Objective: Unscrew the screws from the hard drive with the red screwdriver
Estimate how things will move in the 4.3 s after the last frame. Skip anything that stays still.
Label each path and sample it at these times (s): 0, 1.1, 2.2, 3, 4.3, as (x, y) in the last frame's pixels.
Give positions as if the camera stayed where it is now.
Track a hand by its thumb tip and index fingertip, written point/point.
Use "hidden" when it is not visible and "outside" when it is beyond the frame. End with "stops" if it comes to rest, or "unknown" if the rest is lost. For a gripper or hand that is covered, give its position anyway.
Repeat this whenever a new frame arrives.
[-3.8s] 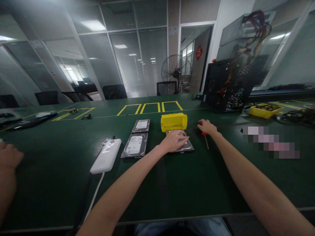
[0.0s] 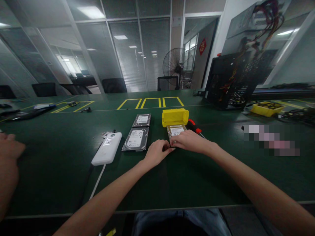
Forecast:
red and black screwdriver: (196, 129) (196, 129) (196, 126) (180, 115) (178, 118)
right hand: (174, 144)/(173, 145) (176, 146)/(172, 147) (196, 127)/(198, 130) (180, 121)/(179, 113) (177, 125)/(176, 116)

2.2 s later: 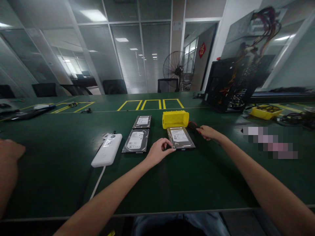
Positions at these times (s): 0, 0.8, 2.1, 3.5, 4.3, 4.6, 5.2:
red and black screwdriver: (197, 128) (183, 119) (182, 122) (177, 124) (175, 124) stops
right hand: (196, 129)/(198, 132) (181, 124)/(180, 116) (178, 128)/(177, 118) (174, 130)/(174, 120) (169, 129)/(173, 120) (171, 124)/(168, 117) (169, 124)/(171, 120)

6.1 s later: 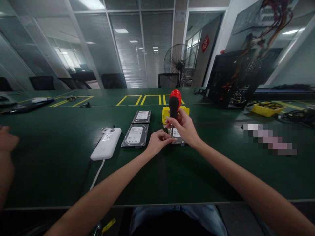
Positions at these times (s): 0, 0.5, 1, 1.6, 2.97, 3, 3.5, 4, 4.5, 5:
left hand: (175, 140)/(172, 141) (175, 140)/(171, 141) (175, 142)/(172, 141) (175, 142)/(172, 142) (174, 139)/(172, 139) (174, 139)/(172, 139) (174, 139)/(172, 140) (174, 139)/(172, 140) (175, 142)/(174, 138) (174, 147)/(174, 138)
right hand: (168, 119)/(170, 114) (169, 118)/(172, 114) (169, 119)/(172, 114) (168, 121)/(170, 113) (170, 116)/(170, 108) (170, 114)/(170, 107) (165, 112)/(169, 93) (166, 111)/(172, 94) stops

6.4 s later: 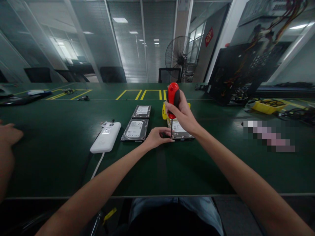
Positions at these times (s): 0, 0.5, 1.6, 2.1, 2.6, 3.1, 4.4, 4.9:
right hand: (167, 103)/(167, 92) (161, 106)/(167, 90) (164, 103)/(167, 91) (163, 103)/(166, 90) (167, 99)/(171, 97) (174, 94)/(166, 92) (171, 95)/(169, 91) (173, 94)/(177, 89)

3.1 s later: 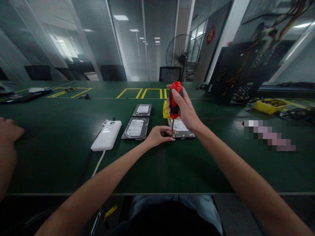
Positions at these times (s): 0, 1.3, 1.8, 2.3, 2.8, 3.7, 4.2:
red and black screwdriver: (175, 106) (175, 106) (178, 106) (176, 105) (177, 107) (211, 112) (211, 113)
left hand: (175, 140)/(176, 132) (175, 140)/(176, 132) (175, 140)/(176, 132) (175, 140)/(176, 132) (175, 141)/(176, 134) (180, 142)/(182, 139) (186, 137)/(186, 136)
right hand: (175, 92)/(168, 91) (172, 94)/(170, 90) (174, 93)/(178, 88) (176, 89)/(172, 86) (174, 94)/(176, 85) (214, 92)/(213, 92) (211, 94)/(211, 93)

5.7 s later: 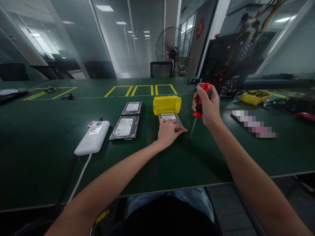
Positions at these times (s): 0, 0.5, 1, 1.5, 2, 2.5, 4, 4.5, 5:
red and black screwdriver: (199, 108) (204, 103) (204, 103) (204, 103) (202, 103) (198, 102) (193, 102) stops
right hand: (199, 87)/(199, 86) (209, 83)/(210, 81) (213, 84)/(214, 76) (210, 83)/(215, 77) (206, 85)/(212, 77) (204, 83)/(201, 76) (187, 88)/(195, 79) (186, 91)/(191, 79) (185, 91)/(192, 79)

